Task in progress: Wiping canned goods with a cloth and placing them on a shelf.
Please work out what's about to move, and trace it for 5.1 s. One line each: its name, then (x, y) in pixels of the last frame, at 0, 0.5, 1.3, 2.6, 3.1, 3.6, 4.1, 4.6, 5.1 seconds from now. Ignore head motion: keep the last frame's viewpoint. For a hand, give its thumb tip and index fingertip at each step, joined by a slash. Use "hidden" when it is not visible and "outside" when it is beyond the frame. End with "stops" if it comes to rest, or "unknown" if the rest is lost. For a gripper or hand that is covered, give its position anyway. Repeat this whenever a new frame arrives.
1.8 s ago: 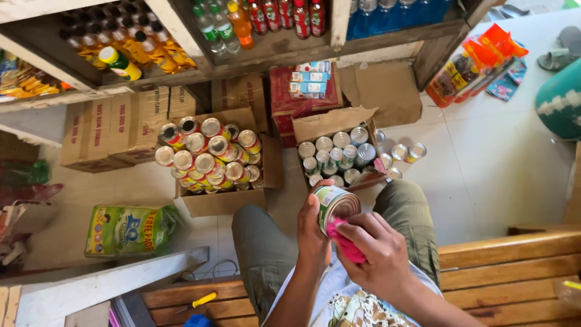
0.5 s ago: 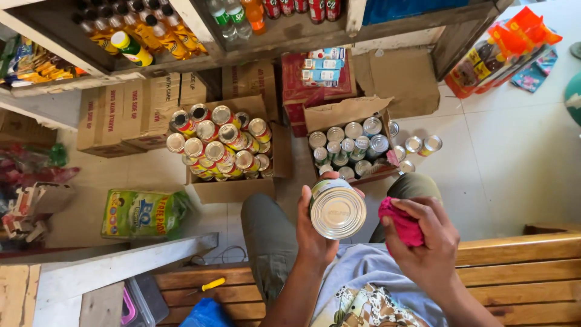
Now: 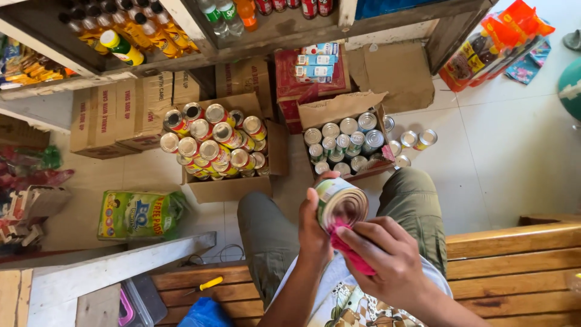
pink cloth: (351, 248) (354, 244) (378, 226) (367, 219) (371, 221) (370, 226) (364, 237) (358, 241) (358, 245)
left hand: (309, 190)/(335, 175) (323, 196)/(346, 183) (325, 193)/(345, 180) (316, 199)/(341, 186) (314, 195)/(339, 183) (316, 192)/(338, 180) (311, 194)/(334, 181) (313, 193)/(335, 181) (316, 198)/(339, 184)
right hand: (345, 252)/(340, 227) (347, 240)/(344, 225) (369, 227)/(367, 210) (356, 221)/(358, 205) (364, 223)/(362, 209) (362, 226)/(359, 210) (355, 233)/(354, 220) (348, 239)/(347, 224) (348, 245)/(348, 230)

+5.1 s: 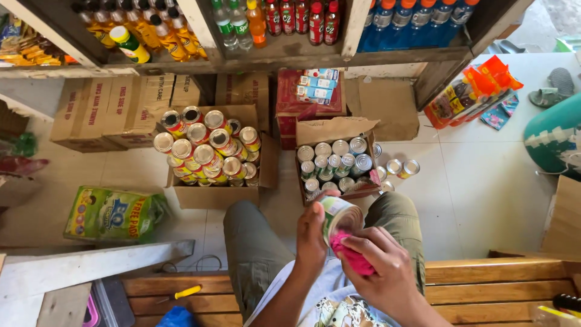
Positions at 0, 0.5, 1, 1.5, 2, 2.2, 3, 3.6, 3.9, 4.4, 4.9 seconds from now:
green-labeled tin can: (340, 219) (343, 225) (324, 223) (332, 227) (335, 227) (335, 230) (337, 224) stops
pink cloth: (353, 254) (359, 247) (392, 239) (363, 253) (352, 261) (354, 246) (355, 248) (358, 257) (361, 258) (365, 257) (373, 251)
left hand: (317, 205)/(339, 195) (319, 210)/(341, 198) (294, 204)/(323, 193) (302, 208)/(328, 195) (306, 210)/(329, 198) (308, 214)/(331, 200) (306, 212)/(329, 195) (307, 213)/(326, 192) (311, 215)/(326, 193) (312, 217)/(327, 192) (304, 213)/(326, 193)
right hand: (344, 254)/(345, 239) (348, 248)/(350, 233) (378, 241)/(384, 223) (354, 256)/(349, 231) (348, 260)/(339, 242) (348, 245)/(340, 226) (347, 244)/(343, 231) (348, 253)/(340, 239) (344, 258)/(335, 242) (348, 256)/(341, 242) (356, 252)/(349, 236)

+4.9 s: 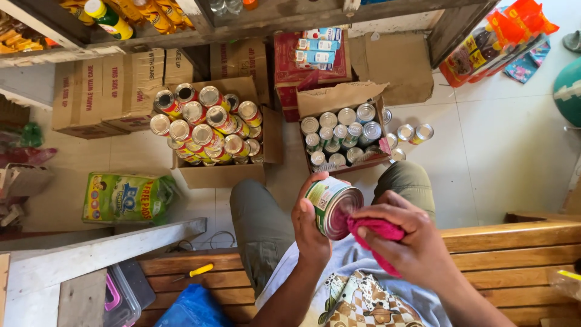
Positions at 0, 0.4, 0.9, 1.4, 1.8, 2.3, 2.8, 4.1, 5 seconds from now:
green-labeled tin can: (335, 207) (333, 206) (341, 206) (339, 208) (337, 210) (334, 210) (337, 211) (340, 218) (332, 205)
pink cloth: (377, 235) (381, 233) (377, 230) (367, 236) (375, 215) (395, 231) (389, 224) (376, 223) (388, 240)
left hand: (302, 198)/(325, 174) (297, 194)/(324, 173) (306, 195)/(333, 174) (307, 192)/(333, 177) (307, 194)/(331, 178) (301, 196)/(324, 176) (320, 209)/(326, 179) (330, 207)/(341, 189) (299, 190)/(331, 183)
right hand: (359, 236)/(351, 220) (365, 235)/(358, 218) (358, 238)/(352, 219) (355, 231)/(350, 218) (365, 214)/(363, 198) (393, 217)/(382, 197) (374, 223)/(372, 202) (357, 223)/(357, 209) (371, 241)/(369, 227)

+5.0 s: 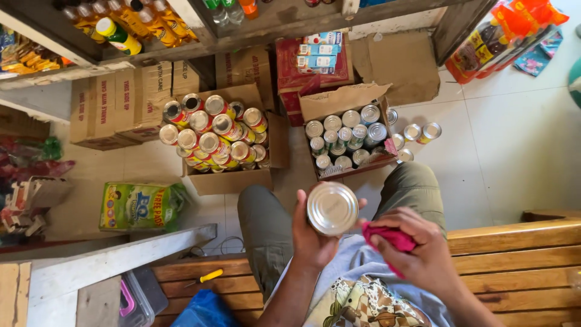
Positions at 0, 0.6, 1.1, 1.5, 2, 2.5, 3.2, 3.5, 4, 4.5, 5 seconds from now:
green-labeled tin can: (332, 208) (351, 220) (330, 210) (336, 213) (337, 215) (338, 208) (334, 208) (334, 211) (330, 207) stops
pink cloth: (389, 241) (394, 223) (369, 225) (369, 215) (368, 223) (345, 243) (344, 234) (347, 228) (359, 224) (360, 214) (351, 235)
left hand: (300, 194)/(331, 186) (344, 241)/(329, 174) (300, 193)/(325, 181) (314, 198)/(329, 184) (320, 201)/(333, 186) (317, 196)/(331, 181) (314, 198)/(329, 186) (317, 201)/(330, 186) (304, 191)/(324, 176) stops
right hand: (372, 243)/(369, 228) (391, 208)/(389, 197) (353, 228)/(354, 208) (352, 212)/(353, 198) (355, 217)/(354, 205) (334, 246)/(328, 227) (332, 237)/(332, 212) (334, 225)/(331, 204) (350, 220)/(346, 204) (346, 215)/(346, 196) (344, 232)/(338, 214)

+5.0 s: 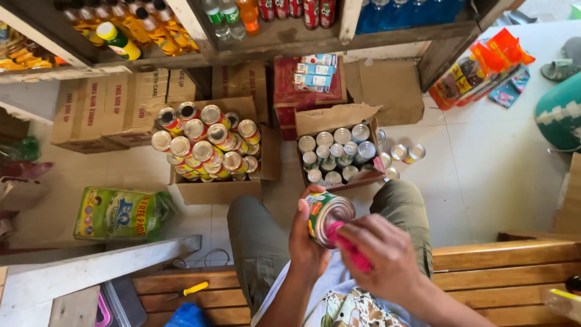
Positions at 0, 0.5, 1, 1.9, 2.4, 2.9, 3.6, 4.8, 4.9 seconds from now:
pink cloth: (350, 246) (350, 245) (368, 224) (353, 247) (348, 246) (348, 245) (350, 249) (365, 238) (373, 230)
left hand: (302, 202)/(322, 189) (317, 204)/(332, 187) (320, 208)/(336, 191) (296, 198)/(319, 187) (295, 198)/(318, 188) (318, 210)/(333, 196) (298, 203)/(318, 189) (293, 201)/(316, 191) (291, 200)/(316, 190)
right hand: (342, 243)/(338, 225) (340, 246)/(337, 222) (356, 223)/(359, 203) (346, 247)/(343, 230) (343, 244)/(339, 229) (334, 240)/(337, 226) (342, 253)/(333, 236) (353, 238)/(355, 223) (358, 233)/(361, 219)

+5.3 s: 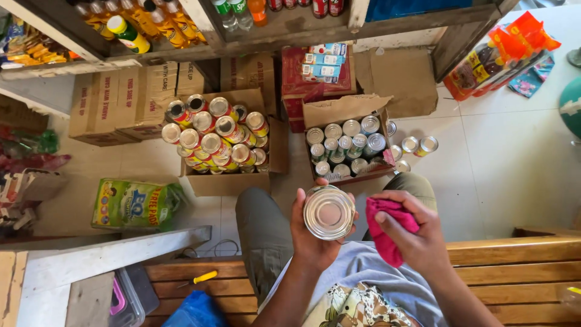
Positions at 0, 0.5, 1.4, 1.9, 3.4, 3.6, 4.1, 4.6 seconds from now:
green-labeled tin can: (329, 213) (334, 219) (345, 224) (343, 223) (334, 215) (333, 219) (335, 212) (338, 209)
pink cloth: (387, 228) (352, 227) (363, 231) (361, 227) (349, 246) (359, 226) (338, 244) (342, 242)
left hand: (300, 193)/(324, 183) (316, 202)/(335, 190) (329, 205)/(347, 196) (330, 205)/(348, 194) (309, 200)/(329, 188) (310, 199)/(331, 188) (314, 199)/(334, 188) (317, 196)/(335, 185)
right hand: (376, 219)/(372, 200) (340, 223)/(340, 213) (347, 227)/(350, 216) (346, 220)/(348, 213) (342, 240)/(338, 230) (344, 224)/(345, 216) (327, 238)/(325, 230) (331, 237)/(330, 224)

